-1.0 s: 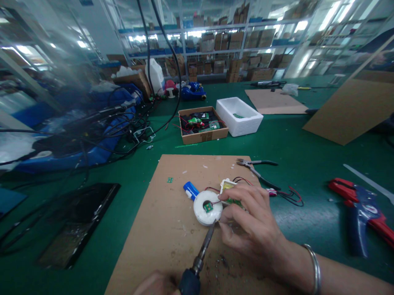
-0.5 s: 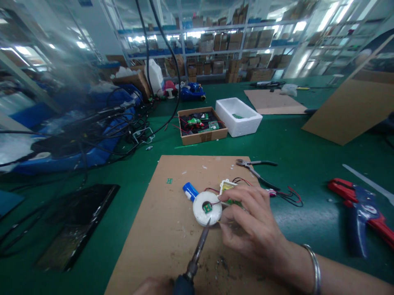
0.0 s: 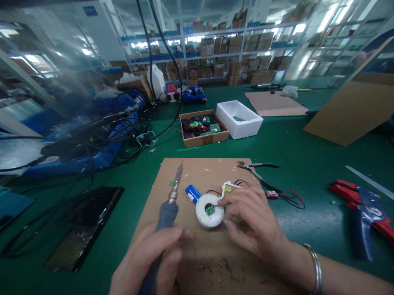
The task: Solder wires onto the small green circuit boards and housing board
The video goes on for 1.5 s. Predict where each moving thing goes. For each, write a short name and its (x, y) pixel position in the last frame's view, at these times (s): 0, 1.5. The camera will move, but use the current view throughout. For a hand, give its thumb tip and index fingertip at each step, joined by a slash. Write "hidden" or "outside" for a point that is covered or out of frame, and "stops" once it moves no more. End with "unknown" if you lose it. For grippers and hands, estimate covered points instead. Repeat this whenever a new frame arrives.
blue-handled soldering iron: (165, 223) (208, 216)
small green circuit board: (210, 211) (219, 215)
left hand: (179, 249)/(178, 230) (211, 224)/(224, 221)

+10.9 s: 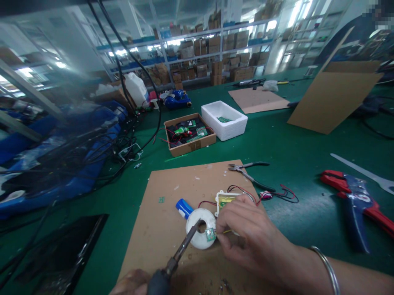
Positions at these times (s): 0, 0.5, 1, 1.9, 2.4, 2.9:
right hand: (225, 230)/(222, 237) (219, 202)/(216, 198) (221, 230)/(223, 235) (219, 233)/(223, 243) stops

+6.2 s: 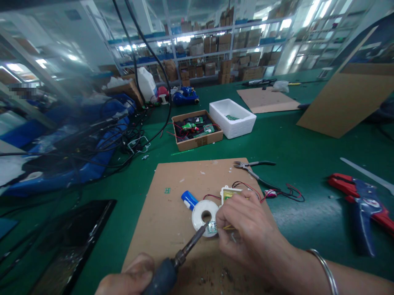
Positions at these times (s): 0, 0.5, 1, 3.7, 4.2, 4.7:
blue-handled soldering iron: hidden hidden (194, 240) hidden hidden (180, 236)

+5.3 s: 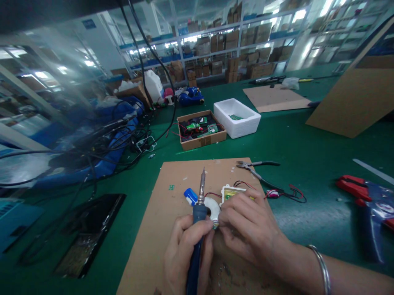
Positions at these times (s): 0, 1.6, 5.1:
white housing with yellow-green board and wires: (233, 197) (234, 205) hidden
left hand: (206, 233)/(212, 226) outside unknown
right hand: (225, 217)/(226, 227) (237, 243)/(244, 255) unknown

